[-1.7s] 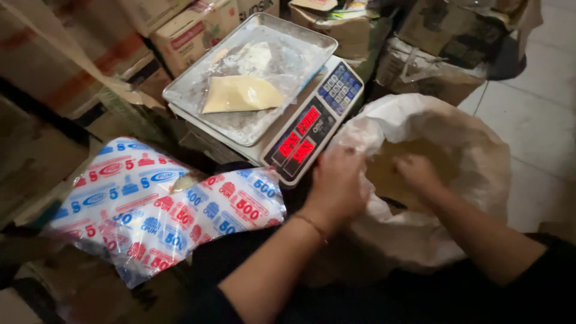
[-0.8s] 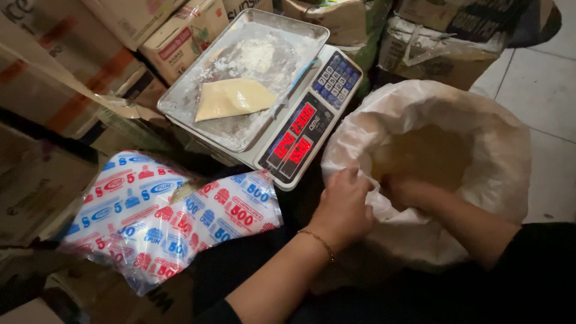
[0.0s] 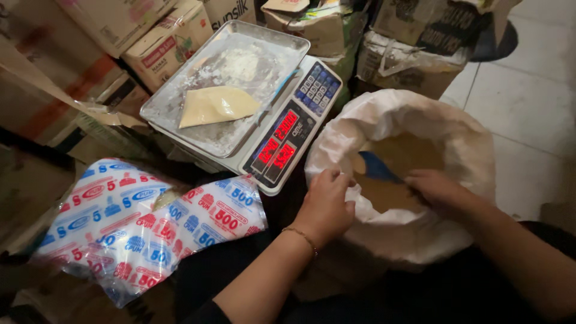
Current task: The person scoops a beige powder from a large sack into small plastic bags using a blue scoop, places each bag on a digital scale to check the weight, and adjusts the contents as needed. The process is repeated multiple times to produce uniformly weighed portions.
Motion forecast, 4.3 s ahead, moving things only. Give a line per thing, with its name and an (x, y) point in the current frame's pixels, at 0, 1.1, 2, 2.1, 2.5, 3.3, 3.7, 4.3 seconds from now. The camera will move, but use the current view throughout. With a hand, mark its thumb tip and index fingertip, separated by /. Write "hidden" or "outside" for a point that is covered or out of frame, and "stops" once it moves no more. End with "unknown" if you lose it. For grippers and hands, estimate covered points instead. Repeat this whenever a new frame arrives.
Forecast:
blue plastic scoop: (378, 168) (290, 91) (288, 79) (320, 81) (408, 144) (370, 180) (393, 145) (304, 83)
left hand: (351, 202)/(352, 182) (340, 202)/(334, 174) (347, 198)/(337, 173) (345, 201)/(339, 172) (352, 202)/(346, 176) (344, 202)/(341, 177) (351, 201)/(348, 177) (345, 202)/(339, 178)
right hand: (407, 179)/(404, 186) (331, 88)/(327, 98) (337, 58)/(342, 59) (378, 67)/(382, 85) (460, 152)/(455, 161) (396, 186)/(393, 187) (450, 164)/(434, 167) (357, 85)/(347, 89)

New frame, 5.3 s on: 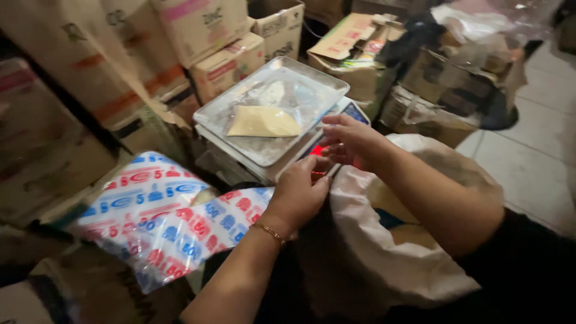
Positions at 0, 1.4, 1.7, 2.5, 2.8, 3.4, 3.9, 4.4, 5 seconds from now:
small clear plastic bag of beige powder: (264, 121) (283, 115) (299, 99) (363, 199) (357, 230) (366, 217) (378, 232) (395, 231) hidden
left hand: (326, 178)/(325, 165) (277, 75)/(274, 59) (298, 55)/(295, 53) (383, 170)/(374, 151) (390, 210)/(388, 197) (385, 188)/(393, 193) (415, 162)/(418, 179) (412, 175)/(415, 180) (416, 185)/(399, 188)
right hand: (327, 129)/(325, 121) (302, 78)/(307, 72) (329, 58)/(333, 60) (374, 174)/(376, 177) (372, 194)/(372, 197) (407, 171)/(401, 166) (390, 204)/(372, 189) (388, 187)/(391, 183) (371, 195)/(368, 190)

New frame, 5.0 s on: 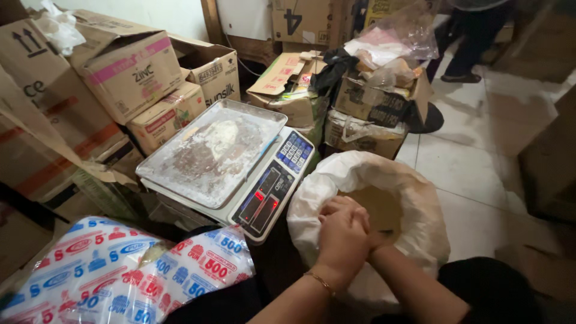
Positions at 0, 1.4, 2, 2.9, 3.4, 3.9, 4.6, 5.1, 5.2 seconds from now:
small clear plastic bag of beige powder: hidden (322, 244) (351, 201) (339, 215) (332, 237) (330, 246) stops
left hand: (356, 200)/(343, 205) (341, 210)/(341, 223) (351, 164)/(350, 163) (333, 178)/(337, 180) (331, 209)/(330, 209) (327, 211)/(326, 211) (336, 215)/(330, 201) (330, 207)/(325, 202) (330, 208)/(324, 202)
right hand: (319, 218)/(316, 213) (341, 216)/(339, 193) (372, 180)/(370, 199) (354, 187)/(353, 180) (339, 208)/(342, 207) (332, 216)/(334, 206) (340, 216)/(337, 214) (339, 216)/(341, 210) (338, 217)/(342, 211)

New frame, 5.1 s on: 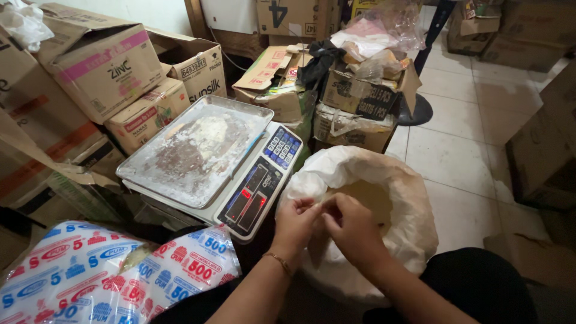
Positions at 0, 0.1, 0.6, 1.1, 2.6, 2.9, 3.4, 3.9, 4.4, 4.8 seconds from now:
small clear plastic bag of beige powder: (318, 241) (320, 241) (323, 243) (323, 246) (341, 252) (348, 255) (347, 232) (346, 198) (430, 141) (428, 171)
left hand: (320, 205)/(315, 200) (321, 205)/(315, 200) (325, 211)/(335, 213) (324, 217)/(328, 214) (332, 209)/(344, 206) (335, 209)/(343, 206) (357, 224)/(342, 215) (322, 198)/(323, 187) (336, 231)/(329, 209) (333, 237)/(328, 218)
right hand: (329, 214)/(331, 208) (328, 215)/(333, 209) (329, 210)/(337, 204) (330, 209)/(332, 221) (339, 191)/(338, 204) (340, 189)/(341, 203) (345, 174)/(342, 187) (356, 181)/(341, 186) (443, 130)/(427, 137) (437, 167)/(431, 173)

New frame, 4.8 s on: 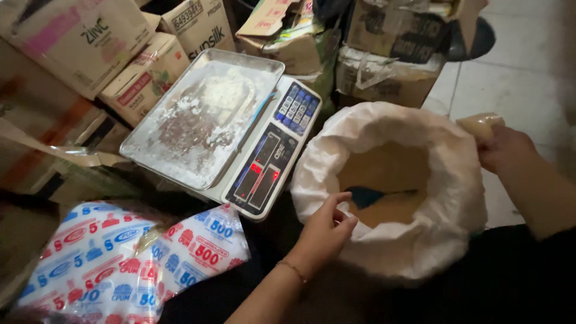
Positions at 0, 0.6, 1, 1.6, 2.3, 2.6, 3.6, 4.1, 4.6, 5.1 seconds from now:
small clear plastic bag: hidden hidden hidden hidden hidden hidden (231, 213) (278, 176) (332, 138) (289, 202)
left hand: (355, 220)/(350, 196) (348, 215)/(350, 206) (319, 201)/(324, 188) (230, 192)/(237, 175) (188, 177)/(194, 166) (201, 174)/(206, 163) (219, 189)/(214, 166) (245, 201)/(256, 197) (252, 170)/(265, 156) (289, 157)/(291, 170)
right hand: (492, 124)/(482, 132) (465, 146)/(469, 143) (425, 110)/(436, 85) (305, 183)/(299, 167) (363, 183)/(360, 178) (366, 189)/(365, 182) (240, 204)/(245, 205) (310, 95)/(315, 89) (398, 76)/(380, 74) (280, 185)/(281, 170)

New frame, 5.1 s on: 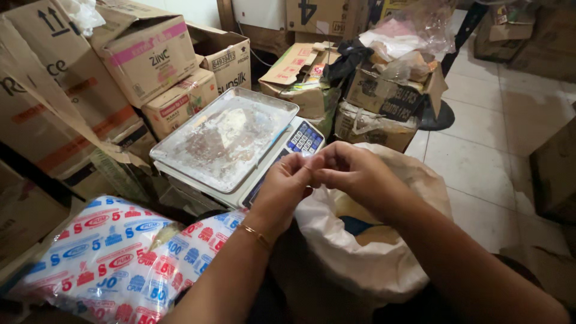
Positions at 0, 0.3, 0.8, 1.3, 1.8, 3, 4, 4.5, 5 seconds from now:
small clear plastic bag: (315, 191) (325, 184) (323, 214) (306, 203) (311, 210) (314, 209) (329, 200) (356, 210) (361, 214)
large clear plastic scoop: hidden hidden hidden hidden hidden hidden (368, 205) (392, 186) (403, 180)
left hand: (318, 159)/(317, 170) (313, 165)/(308, 176) (308, 193)/(322, 197) (283, 189)/(298, 183) (287, 201)/(305, 197) (293, 200)/(310, 196) (317, 188)/(324, 180) (351, 190)/(354, 185) (368, 187)/(366, 178)
right hand: (313, 173)/(312, 166) (339, 166)/(332, 158) (348, 198)/(332, 198) (352, 240)/(352, 235) (361, 203)/(366, 200) (358, 209)/(362, 205) (377, 218)/(374, 202) (422, 200)/(425, 181) (419, 185)/(426, 157)

